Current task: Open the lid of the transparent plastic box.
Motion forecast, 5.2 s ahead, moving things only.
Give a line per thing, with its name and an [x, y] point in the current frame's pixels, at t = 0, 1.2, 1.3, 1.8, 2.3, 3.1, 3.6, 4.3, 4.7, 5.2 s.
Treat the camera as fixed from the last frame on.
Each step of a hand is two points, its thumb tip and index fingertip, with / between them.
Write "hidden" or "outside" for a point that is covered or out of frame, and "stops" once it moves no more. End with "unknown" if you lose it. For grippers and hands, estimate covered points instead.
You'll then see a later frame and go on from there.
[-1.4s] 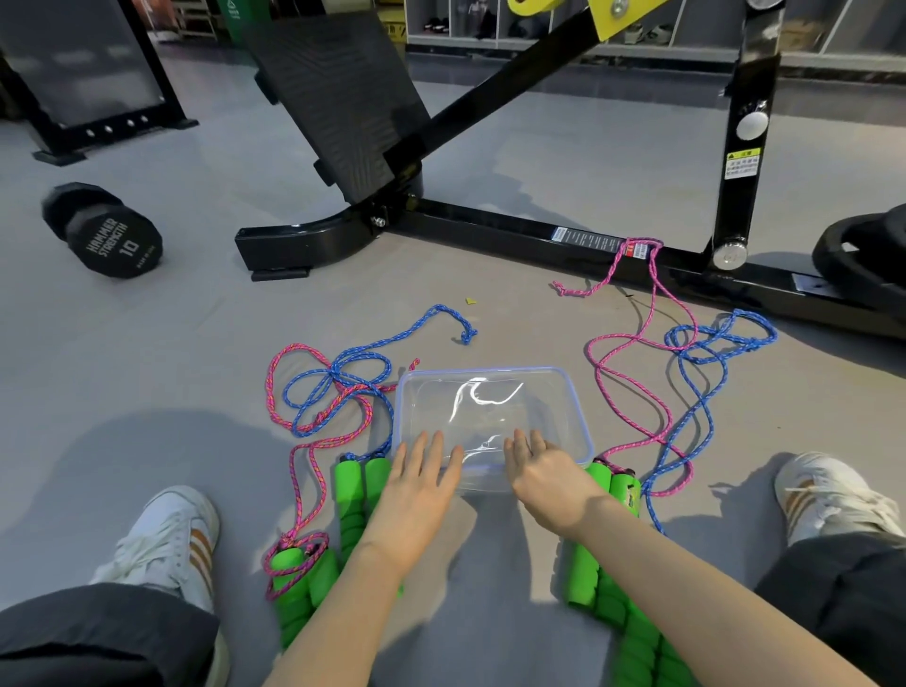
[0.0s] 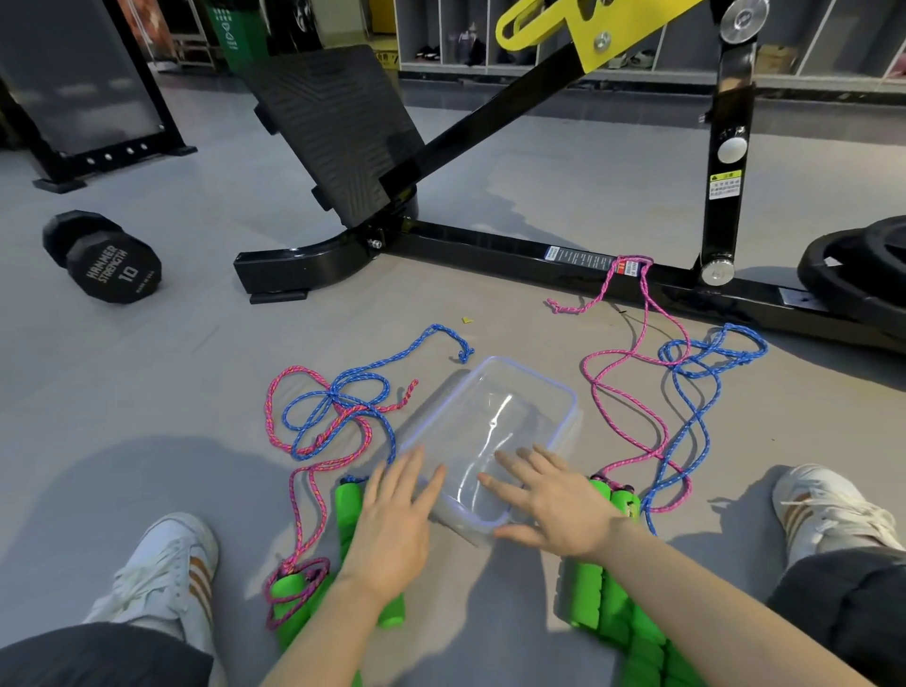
transparent plastic box: [486, 456] [488, 445] [475, 451] [488, 438] [493, 444] [497, 429] [481, 434] [494, 434] [488, 435] [491, 461]
clear lid with blue rim: [488, 436] [489, 428] [476, 433] [490, 419] [493, 424] [500, 412] [481, 416] [498, 417] [489, 417] [494, 446]
left hand: [414, 523]/[435, 469] [407, 551]/[442, 462] [390, 545]/[430, 452] [428, 539]/[454, 463] [427, 563]/[457, 479] [434, 497]/[427, 449] [423, 522]/[438, 447] [422, 570]/[463, 481] [418, 548]/[457, 479] [482, 530]/[471, 479]
right hand: [494, 519]/[496, 489] [545, 535]/[512, 497] [556, 528]/[514, 494] [551, 539]/[516, 487] [592, 508]/[553, 466] [572, 493]/[534, 429] [519, 518]/[546, 460] [555, 501]/[546, 496] [588, 525]/[540, 481] [565, 462]/[556, 433]

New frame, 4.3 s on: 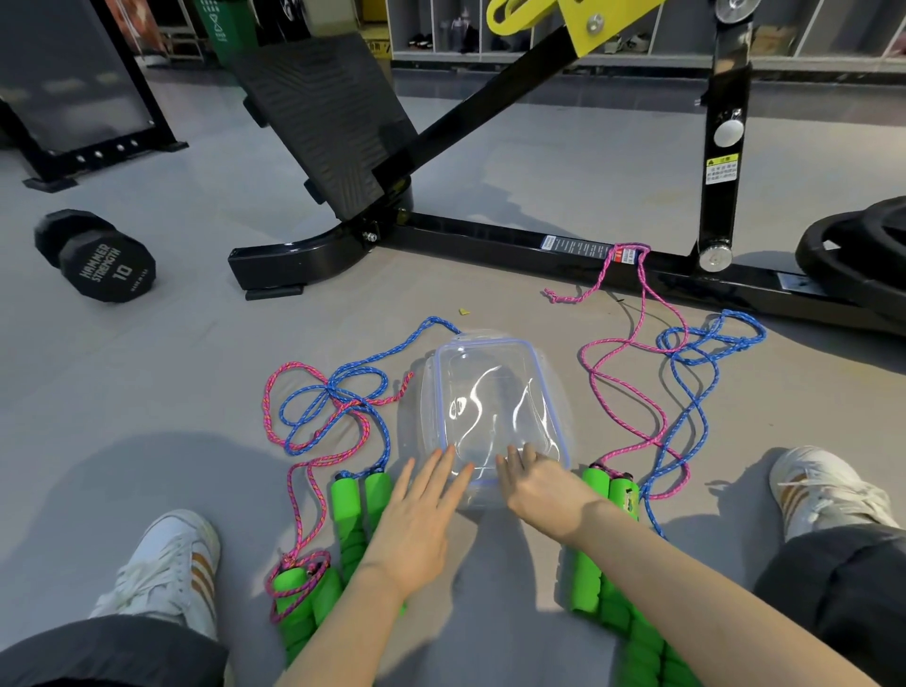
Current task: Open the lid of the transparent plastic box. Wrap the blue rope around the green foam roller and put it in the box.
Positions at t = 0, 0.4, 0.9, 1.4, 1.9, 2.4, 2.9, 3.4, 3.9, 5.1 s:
transparent plastic box: [493, 425] [487, 426] [490, 451] [506, 475] stops
clear lid with blue rim: [495, 408] [487, 408] [493, 436] [496, 448] [502, 428] [491, 310] [494, 357] [501, 378] stops
blue jump rope with green foam handles: [357, 521] [357, 521] [357, 521] [357, 521] [357, 521] [357, 521] [357, 521] [357, 521] [357, 531] [356, 446]
left hand: [423, 561]/[462, 472] [418, 539]/[457, 470] [481, 520]/[470, 471] [391, 471]/[369, 460] [385, 445]/[378, 458] [401, 348]/[390, 340] [430, 375]/[412, 347] [483, 499]/[436, 444] [395, 538]/[365, 495] [333, 499]/[361, 452]
right hand: [554, 490]/[545, 485] [587, 513]/[539, 470] [563, 452]/[554, 422] [603, 441]/[619, 453] [613, 428]/[620, 432] [591, 327]/[593, 322] [572, 382]/[584, 364] [614, 498]/[607, 444] [480, 537]/[483, 509] [440, 495]/[408, 403]

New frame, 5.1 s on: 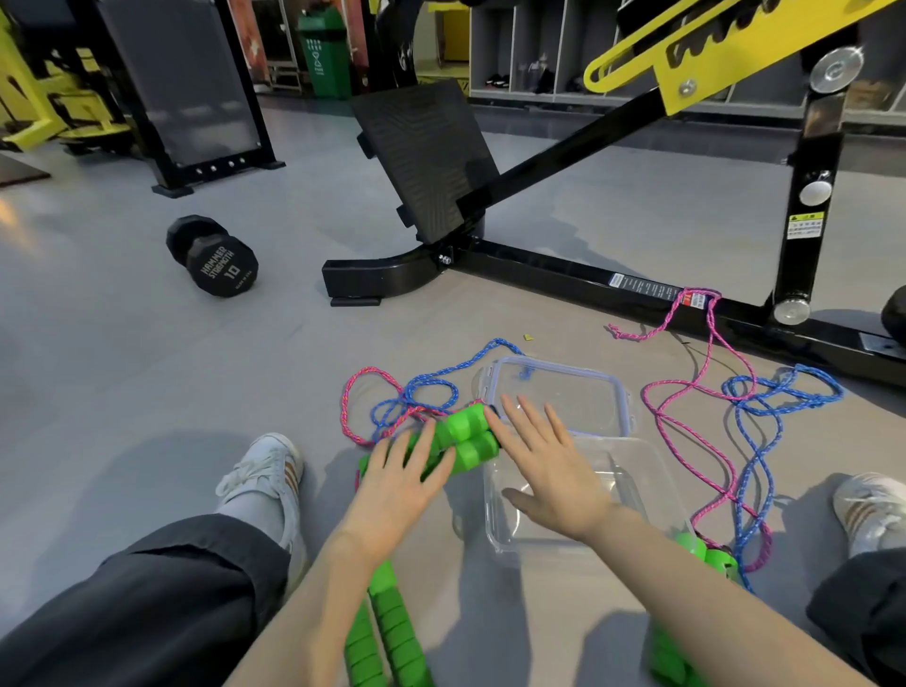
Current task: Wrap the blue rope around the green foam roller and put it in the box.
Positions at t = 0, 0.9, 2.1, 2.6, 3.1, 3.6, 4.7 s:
blue jump rope with green foam handles: [442, 443] [494, 430] [431, 401] [300, 338] [357, 259] [373, 222] [429, 263]
left hand: [410, 489]/[440, 451] [456, 451]/[503, 428] [375, 420]/[432, 404] [227, 368]/[299, 336] [280, 282]/[361, 250] [243, 242]/[366, 211] [373, 310]/[448, 251]
right hand: [507, 501]/[490, 411] [554, 466]/[530, 409] [482, 450]/[472, 359] [654, 218]/[648, 232] outside outside [530, 427]/[559, 443]

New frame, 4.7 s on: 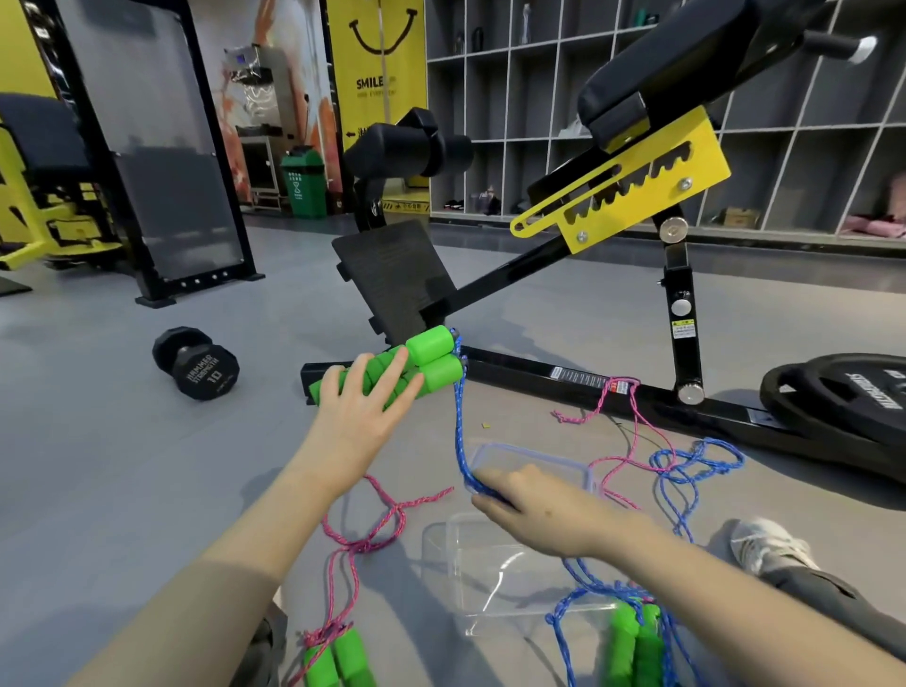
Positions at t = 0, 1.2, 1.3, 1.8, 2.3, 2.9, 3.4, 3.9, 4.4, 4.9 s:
blue jump rope with green foam handles: [396, 371] [478, 399] [456, 385] [405, 389] [471, 442] [500, 427] [436, 391] [430, 396] [483, 441] [510, 429]
left hand: [356, 410]/[409, 367] [441, 404]/[482, 392] [421, 397]/[465, 381] [359, 413]/[417, 388] [438, 445]/[478, 444] [476, 433]/[509, 426] [416, 399]/[447, 388] [405, 403]/[438, 394] [456, 449]/[492, 443] [482, 437]/[515, 425]
right hand: [467, 488]/[490, 500] [526, 429]/[526, 455] [520, 428]/[519, 469] [505, 413]/[510, 449] [552, 366]/[557, 398] [545, 444]/[541, 430] [498, 444]/[485, 467] [536, 441]/[527, 463] [590, 346]/[584, 373] [557, 425]/[556, 413]

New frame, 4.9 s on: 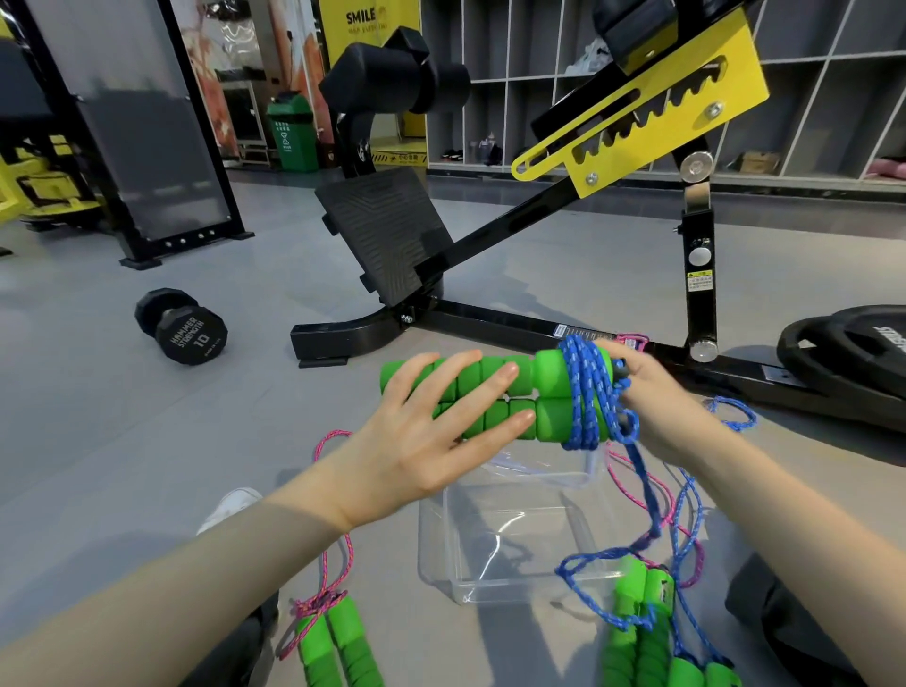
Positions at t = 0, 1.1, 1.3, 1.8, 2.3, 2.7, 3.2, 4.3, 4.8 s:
blue jump rope with green foam handles: [510, 395] [409, 374] [446, 400] [526, 421] [474, 374] [425, 367] [496, 421] [486, 367] [457, 358]
left hand: [477, 406]/[516, 392] [374, 387]/[423, 373] [423, 410]/[463, 404] [493, 430]/[537, 421] [423, 376]/[472, 365] [384, 378]/[428, 366] [463, 424]/[499, 421] [429, 378]/[486, 356] [406, 387]/[464, 351]
right hand: [564, 389]/[563, 376] [546, 359]/[549, 393] [573, 300]/[572, 342] [566, 365]/[582, 382] [523, 414]/[511, 452] [483, 430]/[489, 460] [551, 360]/[562, 377] [526, 416]/[503, 440] [503, 417]/[504, 407]

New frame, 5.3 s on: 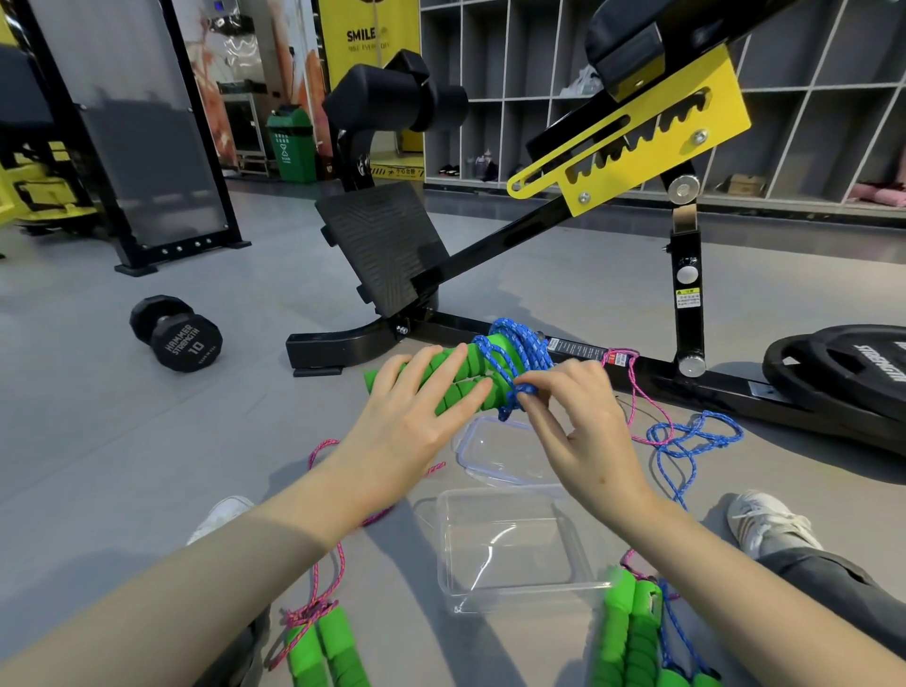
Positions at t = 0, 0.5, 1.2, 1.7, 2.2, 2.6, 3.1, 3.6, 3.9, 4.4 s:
blue jump rope with green foam handles: [464, 375] [481, 379] [486, 394] [486, 396] [492, 395] [489, 398] [511, 458] [509, 521] [517, 531] [521, 525]
left hand: [415, 409]/[474, 370] [448, 390]/[488, 376] [458, 403]/[496, 392] [457, 403]/[488, 393] [464, 401]/[487, 392] [453, 418]/[484, 395] [463, 491]/[507, 459] [473, 565]/[503, 540] [475, 587]/[512, 537] [490, 542]/[523, 518]
right hand: [527, 389]/[519, 385] [528, 378]/[533, 370] [517, 396]/[534, 399] [520, 399]/[536, 403] [542, 392]/[537, 386] [536, 408]/[540, 381] [550, 485]/[539, 440] [543, 560]/[531, 508] [564, 584]/[540, 527] [582, 591]/[565, 540]

